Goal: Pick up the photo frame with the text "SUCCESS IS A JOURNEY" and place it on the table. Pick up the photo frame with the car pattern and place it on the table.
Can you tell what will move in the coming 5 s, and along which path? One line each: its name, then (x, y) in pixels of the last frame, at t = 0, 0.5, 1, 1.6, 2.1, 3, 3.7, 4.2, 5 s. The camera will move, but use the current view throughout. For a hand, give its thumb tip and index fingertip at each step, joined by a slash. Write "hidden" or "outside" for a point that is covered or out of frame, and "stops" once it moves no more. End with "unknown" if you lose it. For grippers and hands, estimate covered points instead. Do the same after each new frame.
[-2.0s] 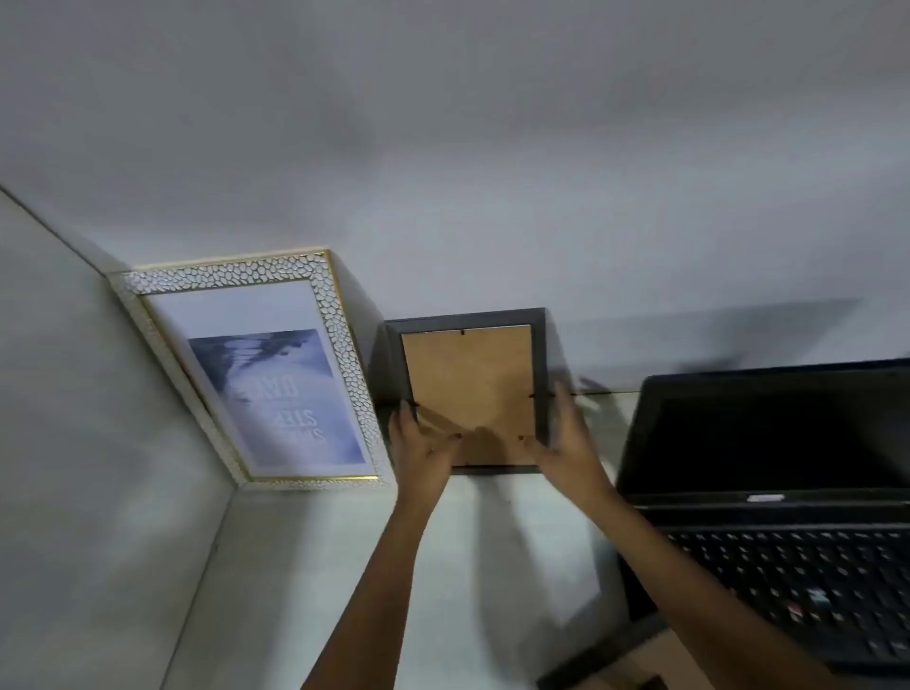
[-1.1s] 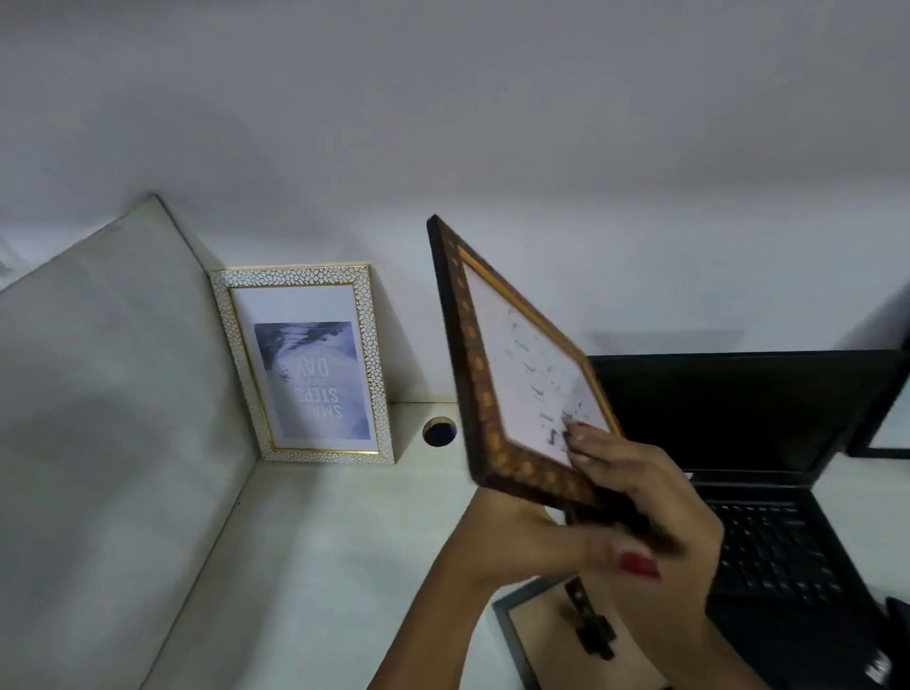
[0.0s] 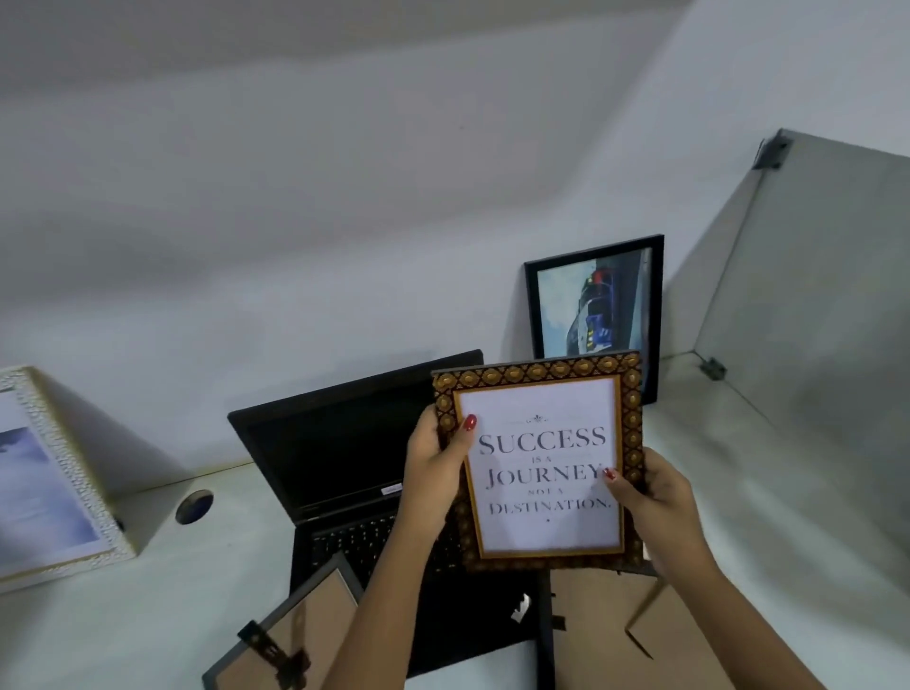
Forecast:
ornate brown-gold frame with "SUCCESS IS A JOURNEY" text: (540, 464) (579, 409) (574, 404) (522, 376) (520, 375) (528, 369) stops
black frame with race car picture: (594, 316) (594, 316) (612, 317) (686, 318) (675, 324) (711, 335) (502, 515) outside (59, 591)
left hand: (471, 415)/(477, 400) (536, 393)/(547, 382) (547, 379)/(540, 379) (488, 356)/(484, 354) (483, 354)/(476, 349) (630, 360)/(623, 344) (351, 516)/(351, 477) (120, 677)/(142, 618) outside
right hand: (592, 461)/(600, 455) (664, 358)/(668, 346) (658, 333)/(660, 325) (730, 341)/(733, 333) (725, 341)/(727, 334) (764, 358)/(767, 340) (563, 621)/(568, 574) outside/(388, 638) (113, 539)/(126, 523)

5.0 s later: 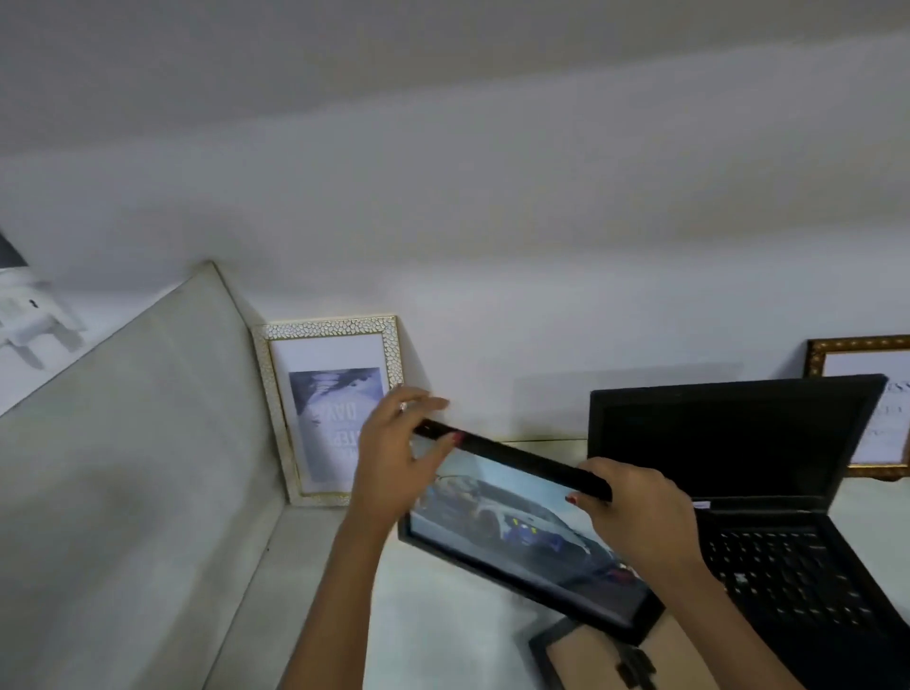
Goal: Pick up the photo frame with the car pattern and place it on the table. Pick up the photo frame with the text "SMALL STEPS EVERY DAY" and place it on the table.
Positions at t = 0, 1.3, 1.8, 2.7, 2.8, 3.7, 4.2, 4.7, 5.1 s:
black frame with race car picture: (526, 526) (492, 462) (470, 439) (466, 432) (416, 428) stops
white-gold frame with "SMALL STEPS EVERY DAY" text: (336, 410) (327, 469) (341, 490) (343, 484) (339, 482) (572, 507) outside outside outside
left hand: (456, 433)/(446, 408) (232, 448)/(253, 456) (251, 458)/(266, 464) (257, 449)/(271, 453) (252, 442)/(272, 452) (424, 481)/(465, 481) outside outside outside
right hand: (568, 489)/(573, 477) (474, 414)/(481, 405) (469, 391)/(478, 372) (482, 383)/(481, 362) (484, 394)/(481, 369) (690, 647)/(706, 612) outside outside outside

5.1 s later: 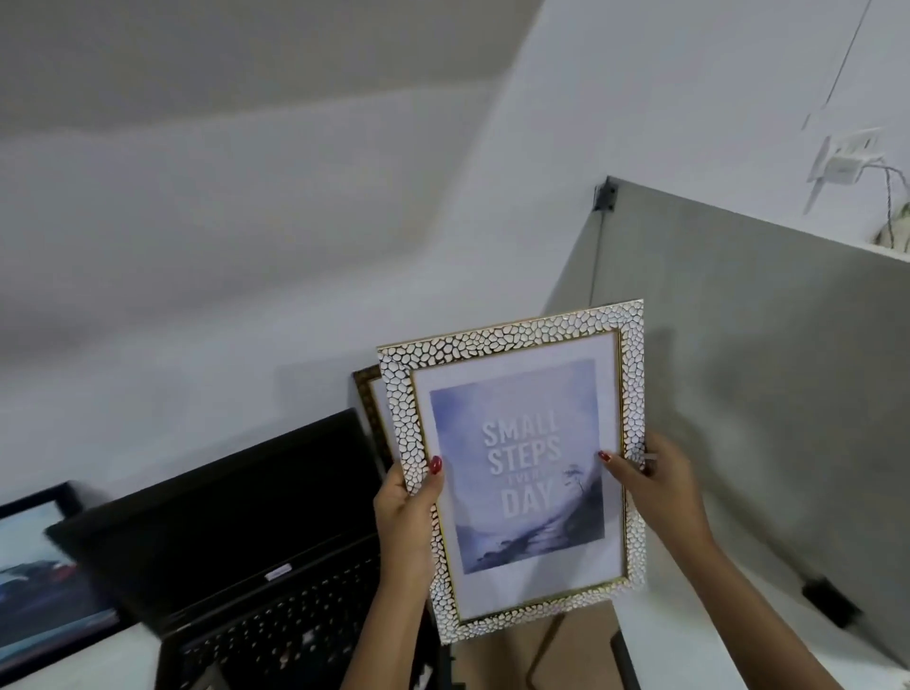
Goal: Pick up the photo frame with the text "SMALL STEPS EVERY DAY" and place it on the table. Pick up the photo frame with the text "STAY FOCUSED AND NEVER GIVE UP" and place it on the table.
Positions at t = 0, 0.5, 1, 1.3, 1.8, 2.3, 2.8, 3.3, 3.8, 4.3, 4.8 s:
white-gold frame with "SMALL STEPS EVERY DAY" text: (519, 469) (565, 366) (542, 361) (539, 355) (537, 355) (542, 349) stops
dark brown frame with "STAY FOCUSED" text: (537, 652) (537, 652) (537, 652) (537, 652) (537, 652) (537, 652) outside (514, 659) (361, 637) outside outside
left hand: (449, 459)/(450, 441) (527, 361)/(512, 356) (506, 351)/(498, 341) (502, 349)/(495, 339) (522, 378)/(487, 355) (542, 445)/(516, 422) (470, 674)/(434, 689) (451, 647)/(454, 652) outside outside outside
right hand: (603, 448)/(614, 447) (633, 332)/(631, 326) (602, 327)/(601, 325) (599, 321)/(601, 323) (589, 373)/(598, 339) (603, 483)/(588, 465) (621, 655)/(597, 590) (608, 611)/(597, 569) outside/(420, 624) outside outside

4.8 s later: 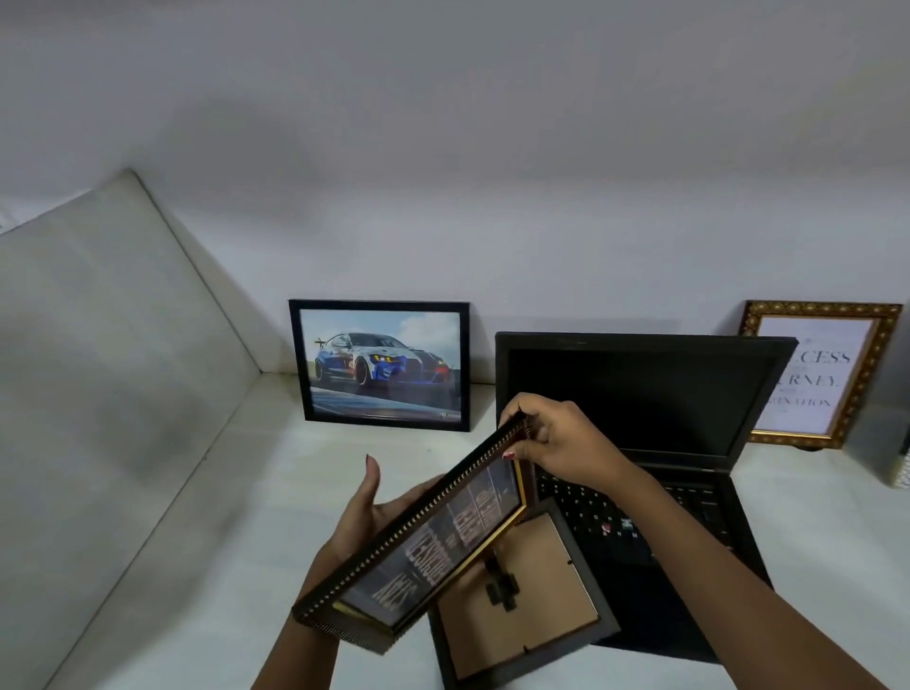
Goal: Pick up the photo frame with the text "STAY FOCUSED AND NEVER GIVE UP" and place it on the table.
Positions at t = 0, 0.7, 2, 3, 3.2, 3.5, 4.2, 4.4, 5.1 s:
dark brown frame with "STAY FOCUSED" text: (427, 541) (357, 464) (341, 530) (331, 569) (341, 547) (355, 528) (328, 506) (329, 493) (302, 486)
brown frame with "GREAT THINGS" text: (519, 598) (519, 598) (519, 598) (519, 598) (519, 598) (519, 598) (519, 598) (497, 629) (680, 611)
left hand: (388, 459)/(458, 499) (231, 465)/(274, 475) (281, 485)/(292, 501) (296, 489)/(300, 500) (286, 473)/(302, 481) (293, 470)/(304, 474) (277, 495)/(249, 510) (290, 514)/(243, 531) (591, 554)/(607, 560)
right hand: (498, 448)/(498, 429) (440, 472)/(440, 467) (388, 508)/(395, 488) (345, 490)/(348, 507) (360, 467)/(356, 483) (388, 432)/(377, 461) (440, 546)/(437, 508) (474, 587)/(471, 546) (707, 535)/(685, 516)

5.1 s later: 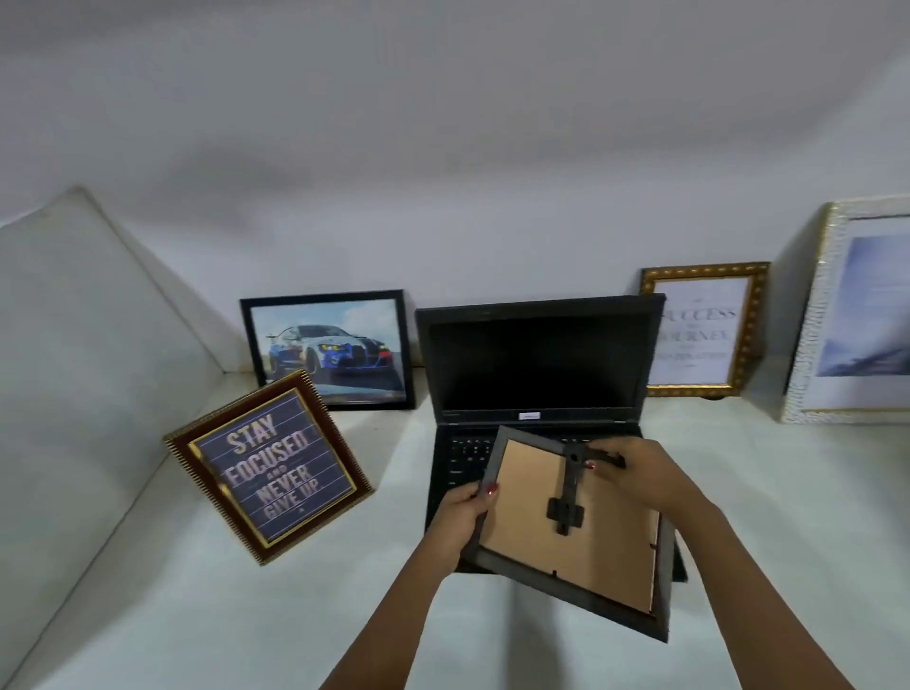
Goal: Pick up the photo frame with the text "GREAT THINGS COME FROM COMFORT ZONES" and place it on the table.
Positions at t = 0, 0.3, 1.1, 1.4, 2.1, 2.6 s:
brown frame with "GREAT THINGS" text: (573, 529) (703, 534) (856, 521) (877, 530) (870, 535) (876, 512)
left hand: (496, 487)/(509, 492) (630, 469)/(647, 482) (772, 498)/(775, 511) (864, 490)/(815, 522) (797, 423)/(799, 460) (796, 422)/(814, 456)
right hand: (592, 463)/(578, 451) (738, 485)/(722, 461) outside outside outside outside

